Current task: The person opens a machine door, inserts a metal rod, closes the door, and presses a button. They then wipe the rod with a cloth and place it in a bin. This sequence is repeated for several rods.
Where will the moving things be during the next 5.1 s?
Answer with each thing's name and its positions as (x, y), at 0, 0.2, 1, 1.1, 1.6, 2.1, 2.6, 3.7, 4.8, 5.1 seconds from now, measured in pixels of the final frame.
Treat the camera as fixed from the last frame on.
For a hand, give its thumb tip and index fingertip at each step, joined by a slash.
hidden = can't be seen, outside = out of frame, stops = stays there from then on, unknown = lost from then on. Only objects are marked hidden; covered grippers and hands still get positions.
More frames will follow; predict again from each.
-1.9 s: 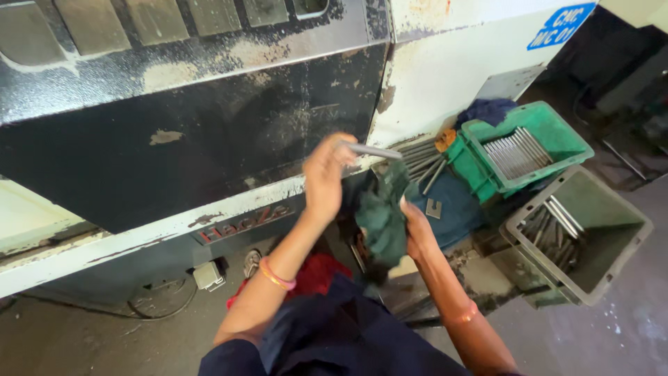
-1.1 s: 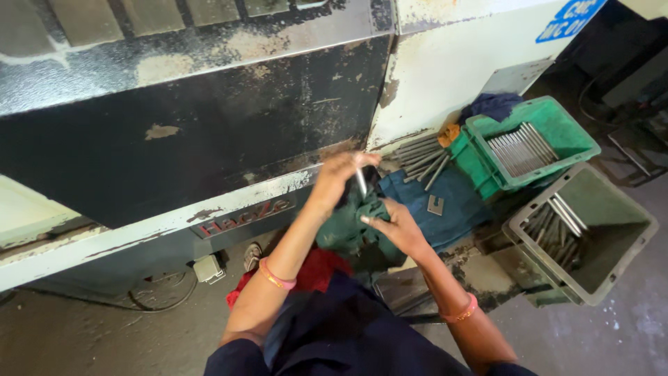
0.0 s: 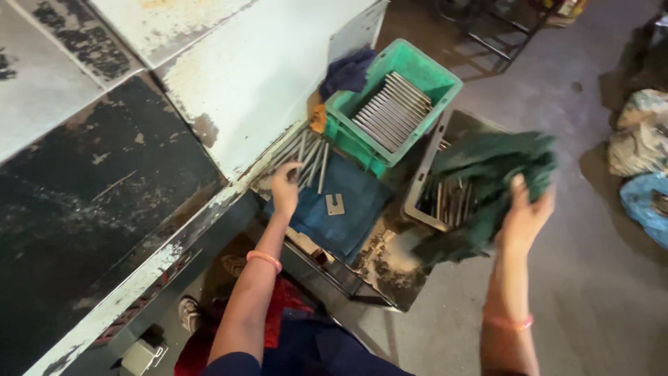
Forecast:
dark green cloth: (485, 188) (471, 182) (452, 169) (451, 170) (440, 177) (439, 170) (445, 165) (199, 324) (133, 331) (194, 310)
small bunch of steel rods: hidden hidden hidden hidden hidden hidden (457, 126) (88, 304) outside outside
left hand: (295, 166)/(303, 154) (297, 176)/(304, 157) (274, 219)/(270, 203) (256, 232)/(255, 217) (209, 281)/(213, 267) (134, 362)/(141, 346) (145, 325)/(156, 311) (94, 338)/(106, 290) outside/(24, 352) outside
right hand: (509, 179)/(521, 171) (477, 138)/(492, 130) (423, 164)/(432, 158) (423, 164)/(433, 158) (421, 155)/(431, 149) (423, 149)/(431, 148) (438, 141)/(456, 142) (150, 306)/(141, 296) (86, 327)/(86, 304) (160, 282)/(158, 275)

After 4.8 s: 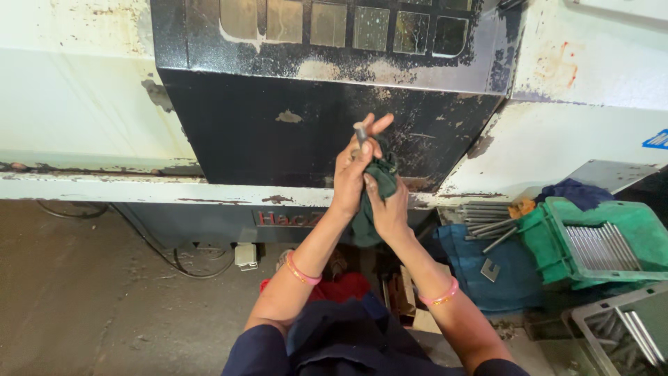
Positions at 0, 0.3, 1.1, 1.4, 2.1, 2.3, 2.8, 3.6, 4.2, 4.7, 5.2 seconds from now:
dark green cloth: (373, 204) (377, 233) (409, 231) (404, 250) (419, 198) (382, 187) (384, 233) (417, 208) (447, 242) (601, 336) (535, 327)
small bunch of steel rods: (364, 144) (349, 141) (400, 191) (380, 209) (346, 175) (359, 166) (364, 171) (382, 184) (385, 202) (444, 239) hidden
left hand: (369, 144)/(377, 159) (342, 119)/(354, 128) (375, 191)/(386, 161) (400, 191)/(415, 192) (339, 149)/(358, 152) (381, 170)/(399, 171) (369, 153)/(387, 165) (384, 195)/(373, 164) (398, 213)/(400, 205) (463, 235)/(468, 224) (513, 216)/(521, 203)
right hand: (368, 180)/(368, 174) (385, 201)/(379, 199) (396, 196)/(391, 192) (378, 216)/(376, 205) (441, 172)/(438, 165) (369, 198)/(377, 170) (382, 207)/(382, 197) (421, 198)/(439, 180) (493, 197)/(488, 197) outside/(640, 330) (558, 329)/(566, 334)

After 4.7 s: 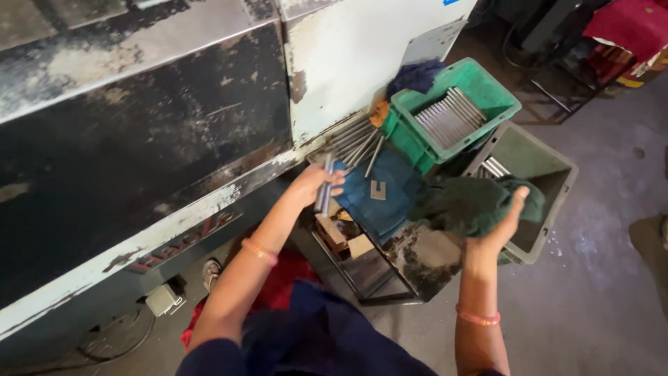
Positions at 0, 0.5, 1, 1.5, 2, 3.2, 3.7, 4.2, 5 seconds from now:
dark green cloth: (470, 206) (426, 221) (394, 218) (399, 217) (399, 217) (399, 217) (399, 217) hidden hidden
black sliding machine door: (141, 125) (141, 125) (141, 125) (141, 125) (141, 125) (141, 125) (141, 125) (141, 125) outside
steel rod: hidden hidden hidden hidden (371, 166) (265, 172) (287, 187) (324, 88) outside
left hand: (338, 173)/(338, 157) (374, 124)/(375, 108) (357, 140)/(363, 123) (226, 220)/(230, 217) (136, 353)/(132, 350) (222, 211)/(236, 181) (209, 156)/(234, 173) outside outside
right hand: (523, 191)/(493, 182) (443, 209)/(449, 210) (400, 231)/(406, 205) (389, 219)/(405, 195) (370, 174)/(362, 160) (295, 149)/(283, 146) (291, 181)/(275, 180) (335, 110)/(329, 85) outside

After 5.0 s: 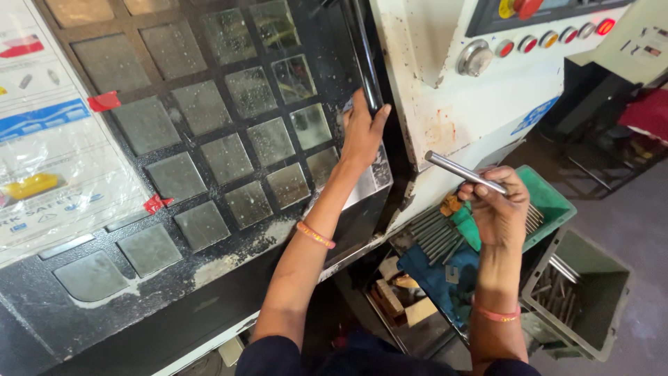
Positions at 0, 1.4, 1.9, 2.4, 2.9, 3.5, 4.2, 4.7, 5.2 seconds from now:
black sliding machine door: (204, 157) (95, 202) (64, 232) (65, 246) (75, 246) (94, 247) (178, 243) (183, 251) (130, 277)
steel rod: (467, 173) hidden (308, 60) (310, 46) (294, 53) (296, 49) (306, 34) (308, 34) (305, 40)
steel rod: hidden (286, 52) (286, 52) (311, 44) (313, 43) (315, 57) (314, 47) stops
left hand: (387, 107)/(371, 89) (320, 142)/(299, 132) (317, 172)/(294, 162) (320, 174)/(299, 165) (327, 166)/(306, 159) (334, 154)/(311, 147) (340, 119)/(314, 108) (341, 124)/(314, 113) (341, 145)/(316, 139)
right hand: (480, 187)/(488, 177) (339, 81)/(336, 95) (286, 37)/(283, 45) (322, 25)/(309, 24) (325, 17)/(303, 30) (301, 24)/(298, 38) (291, 50)/(302, 11) (294, 51)/(304, 15) (297, 59)/(308, 25)

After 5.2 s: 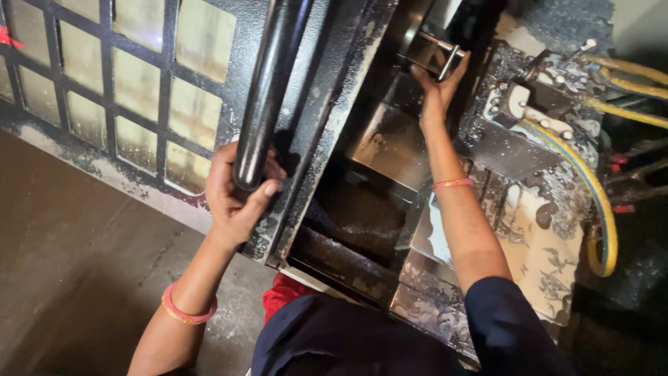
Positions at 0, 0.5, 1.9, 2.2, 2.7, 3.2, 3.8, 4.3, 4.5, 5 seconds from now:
black sliding machine door: (162, 99) (171, 80) (198, 66) (215, 97) (312, 189) (403, 238) (441, 261) (389, 339) stops
steel rod: (447, 65) (449, 65) (451, 127) (547, 231) outside outside outside outside outside outside
left hand: (275, 180)/(256, 147) (271, 178)/(250, 147) (285, 160)/(266, 136) (300, 154)/(277, 129) (456, 196)/(442, 165) (611, 284)/(635, 241) outside outside (360, 367)/(381, 353) (226, 317)/(222, 295)
right hand: (410, 57)/(478, 31) (410, 59)/(476, 37) (432, 110)/(436, 102) (526, 193)/(532, 183) outside outside outside outside outside outside

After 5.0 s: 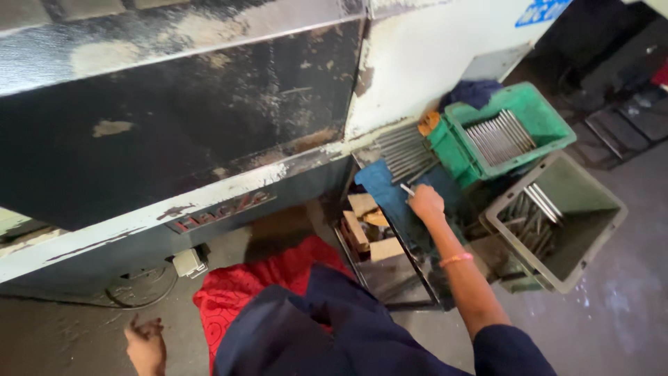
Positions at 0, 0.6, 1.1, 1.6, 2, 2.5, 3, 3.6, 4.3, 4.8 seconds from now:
U-shaped metal gauge: (409, 180) (401, 165) (254, 181) (230, 181) (235, 180) (320, 174) (373, 205) (426, 203) stops
steel rod: (410, 191) (403, 149) (274, 173) (249, 170) (251, 172) (346, 200) (528, 194) (525, 173) (483, 147) hidden
left hand: (153, 308)/(131, 299) (171, 256)/(164, 244) (227, 155)/(264, 143) (202, 166)/(248, 153) (209, 166)/(250, 154) (298, 153)/(332, 166) (378, 176)/(383, 186) (435, 190)/(424, 178) (349, 202)/(351, 198) (331, 217)/(334, 212)
right hand: (404, 200)/(412, 194) (392, 158)/(402, 145) (269, 183)/(264, 169) (250, 171)/(251, 180) (255, 178)/(250, 165) (338, 177)/(334, 195) (520, 202)/(530, 199) (510, 174)/(508, 159) (485, 153)/(478, 142) (451, 203)/(456, 196)

